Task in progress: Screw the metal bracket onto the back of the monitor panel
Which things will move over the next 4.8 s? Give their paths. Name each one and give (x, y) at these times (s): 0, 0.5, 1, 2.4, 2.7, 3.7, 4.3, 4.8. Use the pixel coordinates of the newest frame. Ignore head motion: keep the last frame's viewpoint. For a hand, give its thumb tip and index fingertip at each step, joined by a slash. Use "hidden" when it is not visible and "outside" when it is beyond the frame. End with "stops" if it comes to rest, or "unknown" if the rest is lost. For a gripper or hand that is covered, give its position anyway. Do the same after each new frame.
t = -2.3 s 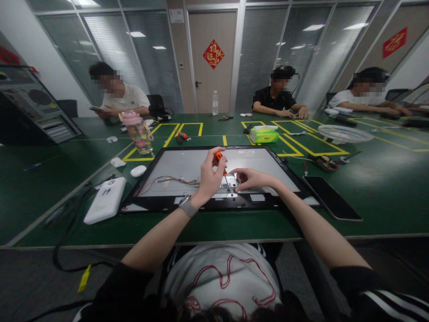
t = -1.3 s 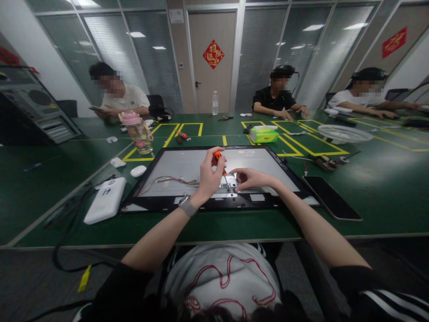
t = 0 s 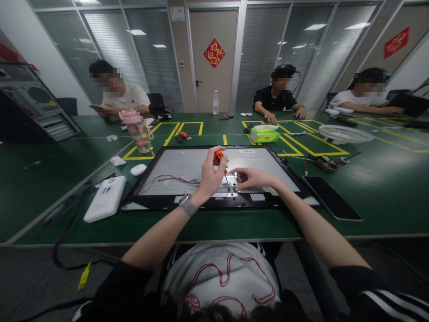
left hand: (225, 158)/(225, 150) (226, 158)/(225, 150) (226, 158)/(225, 151) (230, 162)/(228, 151) (230, 162)/(229, 151) (234, 167)/(234, 153) (235, 167)/(235, 153) (228, 161)/(232, 150)

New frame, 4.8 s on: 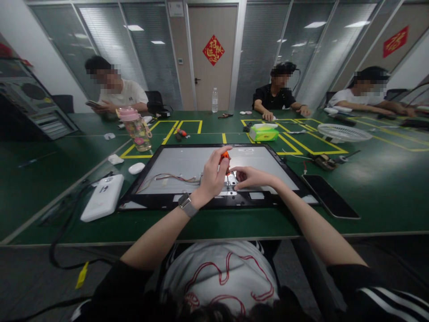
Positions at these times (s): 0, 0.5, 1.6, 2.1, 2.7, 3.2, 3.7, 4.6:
left hand: (227, 159)/(232, 149) (223, 154)/(227, 147) (223, 153)/(224, 148) (221, 151)/(222, 147) (216, 149)/(220, 145) (212, 149)/(219, 145) (214, 149)/(221, 146) (218, 150)/(222, 147)

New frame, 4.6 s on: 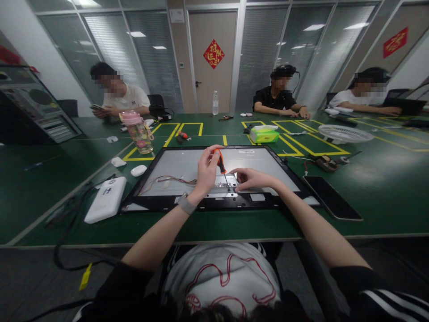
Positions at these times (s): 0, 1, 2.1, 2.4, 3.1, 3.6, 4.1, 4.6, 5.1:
left hand: (219, 152)/(223, 149) (223, 156)/(225, 148) (228, 160)/(226, 147) (228, 160)/(226, 147) (227, 160)/(226, 146) (229, 161)/(227, 147) (231, 163)/(230, 148) stops

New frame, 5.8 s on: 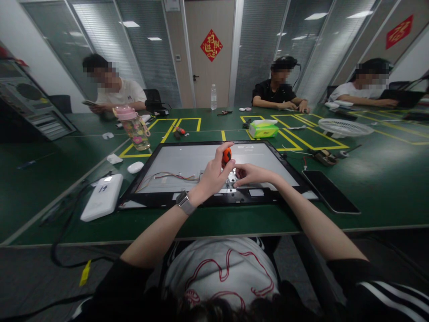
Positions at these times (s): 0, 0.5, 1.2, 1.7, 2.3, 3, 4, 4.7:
orange and black screwdriver: (227, 162) (227, 163) (227, 162) (227, 163) (226, 162) (225, 162) (219, 162) (218, 163)
left hand: (232, 162)/(232, 144) (233, 162)/(232, 145) (233, 162)/(232, 145) (234, 164)/(234, 145) (231, 162)/(231, 144) (229, 159)/(230, 143) (212, 147)/(218, 140) (210, 148)/(218, 141)
right hand: (234, 187)/(233, 177) (234, 187)/(234, 178) (234, 187)/(232, 177) (234, 188)/(234, 178) (234, 187)/(231, 176) (234, 187)/(227, 172) stops

